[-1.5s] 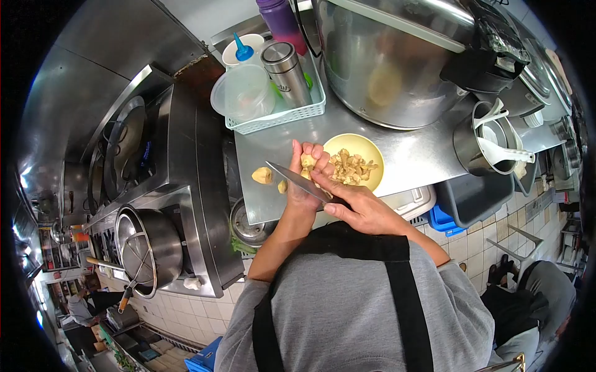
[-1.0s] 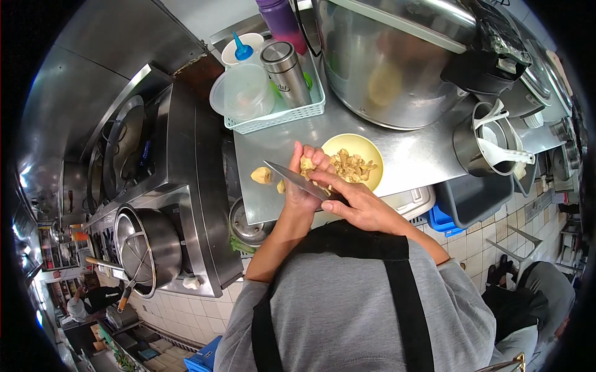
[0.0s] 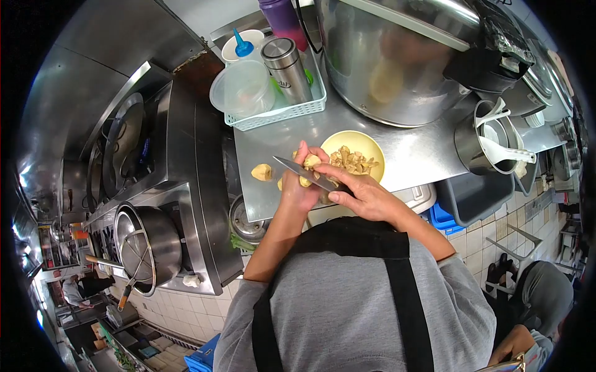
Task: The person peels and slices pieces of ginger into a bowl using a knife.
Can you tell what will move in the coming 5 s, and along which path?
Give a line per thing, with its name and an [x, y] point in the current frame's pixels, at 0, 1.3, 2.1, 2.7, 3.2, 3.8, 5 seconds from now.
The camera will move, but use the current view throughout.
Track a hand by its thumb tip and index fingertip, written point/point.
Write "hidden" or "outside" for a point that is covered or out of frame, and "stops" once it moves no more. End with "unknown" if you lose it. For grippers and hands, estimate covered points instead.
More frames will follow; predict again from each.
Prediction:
kitchen knife with black handle: [317, 180] [322, 172] [333, 175] [320, 180] [328, 167] [318, 183] [320, 183]
left hand: [302, 143]/[316, 158] [306, 144]/[315, 150] [304, 142]/[315, 145] [306, 145]/[318, 147] [311, 149]/[323, 147] [313, 148]/[327, 155] [299, 146]/[325, 148]
right hand: [330, 198]/[319, 170] [340, 188]/[332, 160] [345, 193]/[337, 159] [330, 195]/[322, 163] [335, 183]/[333, 152] [330, 202]/[325, 157] [331, 198]/[324, 160]

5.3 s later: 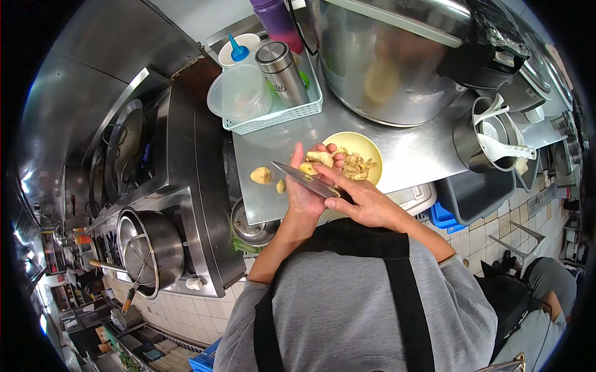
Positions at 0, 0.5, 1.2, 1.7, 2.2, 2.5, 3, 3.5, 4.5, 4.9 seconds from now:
kitchen knife with black handle: [317, 187] [333, 192] [332, 194] [331, 195] [342, 184] [357, 174] [386, 154] [386, 150] [349, 194] [347, 191]
knobby peeled ginger piece: [316, 161] [290, 156] [287, 155] [290, 158] [306, 165] [320, 177] [334, 178] [329, 149] [308, 161] [308, 161]
left hand: [295, 146]/[321, 149] [277, 146]/[294, 141] [274, 147]/[291, 142] [279, 149]/[295, 146] [300, 152]/[318, 158] [321, 156]/[335, 171] [342, 160]/[345, 181] [324, 127]/[338, 143] [297, 146]/[313, 150] [298, 148]/[314, 152]
right hand: [329, 202]/[320, 167] [341, 207]/[330, 181] [340, 209]/[327, 184] [338, 210]/[326, 182] [357, 197]/[341, 171] [373, 186]/[353, 166] [400, 156]/[367, 156] [399, 156]/[369, 152] [355, 212]/[346, 183] [355, 205]/[346, 176]

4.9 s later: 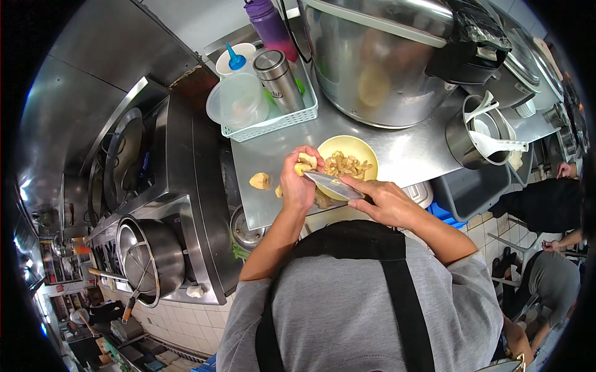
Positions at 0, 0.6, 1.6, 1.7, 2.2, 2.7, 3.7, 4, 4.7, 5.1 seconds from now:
kitchen knife with black handle: [345, 191] [361, 171] [376, 158] [374, 159] [353, 183] [348, 188] [352, 176] [343, 188] stops
knobby peeled ginger piece: [305, 163] [319, 173] [315, 153] [313, 156] [312, 160] [309, 164] [307, 159] [311, 157] [309, 160] [308, 162]
left hand: [296, 151]/[311, 154] [317, 151]/[331, 166] [312, 133]/[327, 148] [307, 134]/[325, 149] [287, 144]/[321, 144] [296, 148]/[319, 150] [289, 141]/[312, 146] [295, 140]/[318, 145] [291, 143]/[315, 146] [295, 146]/[316, 148]
right hand: [353, 204]/[343, 176] [377, 179]/[354, 159] [396, 161]/[375, 146] [393, 172]/[380, 147] [364, 183]/[354, 200] [356, 184]/[354, 210] [360, 175]/[342, 179] [353, 192]/[340, 186] [356, 187]/[348, 202] [352, 185]/[335, 189]

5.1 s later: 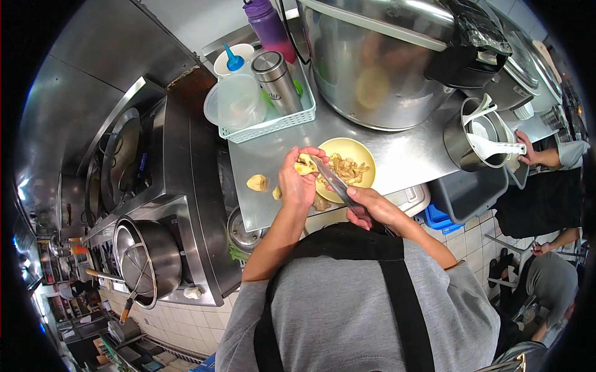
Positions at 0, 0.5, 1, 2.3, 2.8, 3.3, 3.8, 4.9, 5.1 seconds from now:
kitchen knife with black handle: [342, 190] [336, 192] [338, 187] [344, 189] [341, 191] [359, 181] [357, 185] [334, 197] [332, 199]
knobby peeled ginger piece: [305, 165] [312, 162] [314, 157] [308, 161] [308, 160] [319, 157] [314, 167] [323, 179] [323, 185]
left hand: [293, 148]/[314, 151] [301, 145]/[316, 155] [297, 138]/[316, 144] [294, 147]/[313, 148] [302, 142]/[318, 154] [305, 136]/[324, 143] [306, 145]/[323, 153] [316, 160]/[339, 173] [321, 166]/[335, 176]
right hand: [350, 188]/[333, 192] [345, 188]/[332, 200] [346, 194]/[338, 188] [350, 188]/[336, 194] [350, 187]/[335, 203] [369, 179]/[350, 182] [365, 186]/[352, 189] [343, 211]/[335, 186] [343, 212]/[336, 193]

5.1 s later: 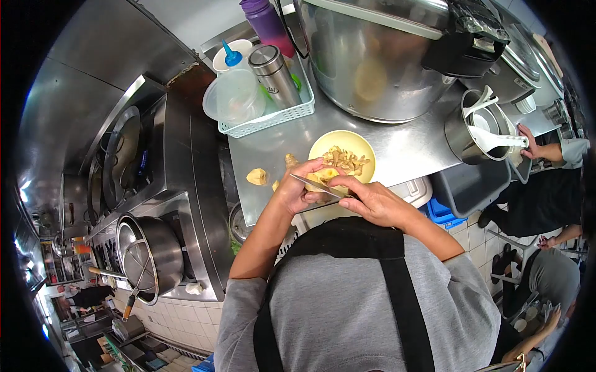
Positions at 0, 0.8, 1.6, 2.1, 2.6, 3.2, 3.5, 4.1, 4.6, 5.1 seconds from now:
kitchen knife with black handle: [331, 191] [348, 151] [324, 184] [336, 182] [326, 186] [329, 188] [330, 189] [349, 172] [335, 181] [347, 170]
knobby peeled ginger piece: [321, 177] [318, 163] [319, 168] [317, 163] [310, 164] [319, 167] [322, 171] [314, 161] [325, 166] [323, 168]
left hand: [319, 158]/[334, 168] [305, 147]/[321, 153] [309, 148]/[321, 159] [308, 149]/[323, 158] [299, 145]/[314, 157] [305, 144]/[324, 161] [306, 142]/[326, 161] [295, 146]/[314, 150] [310, 147]/[324, 156] [315, 153]/[326, 157]
right hand: [342, 204]/[335, 185] [355, 168]/[352, 151] [334, 198]/[326, 176] [339, 194]/[334, 168] [334, 201]/[327, 169] [337, 201]/[327, 174] [341, 200]/[331, 177] [355, 184]/[345, 162] [345, 190]/[336, 166] [357, 177]/[344, 153]

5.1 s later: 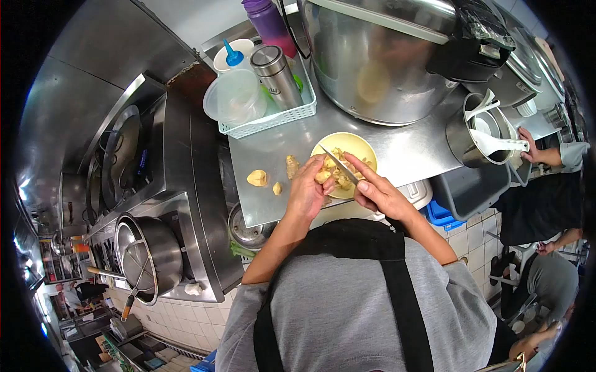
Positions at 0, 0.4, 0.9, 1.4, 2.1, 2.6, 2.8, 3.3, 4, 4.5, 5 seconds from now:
kitchen knife with black handle: [349, 174] [345, 179] [343, 183] [349, 175] [341, 179] [344, 184] [346, 186] [345, 180] [355, 176] [333, 189] [329, 189]
left hand: [317, 156]/[327, 160] [309, 152]/[325, 163] [302, 151]/[328, 165] [289, 145]/[319, 156] [299, 146]/[325, 158] [293, 144]/[324, 161] [294, 140]/[327, 161] [308, 153]/[333, 158] [328, 171]/[329, 156] [302, 145]/[331, 142] [299, 143]/[332, 150]
right hand: [359, 181]/[347, 156] [356, 188]/[341, 164] [353, 187]/[338, 163] [361, 177]/[345, 157] [350, 187]/[339, 165] [353, 191]/[340, 166] [351, 195]/[341, 160] [353, 197]/[347, 166] [368, 183]/[352, 165] [337, 205]/[330, 173] [334, 205]/[328, 174]

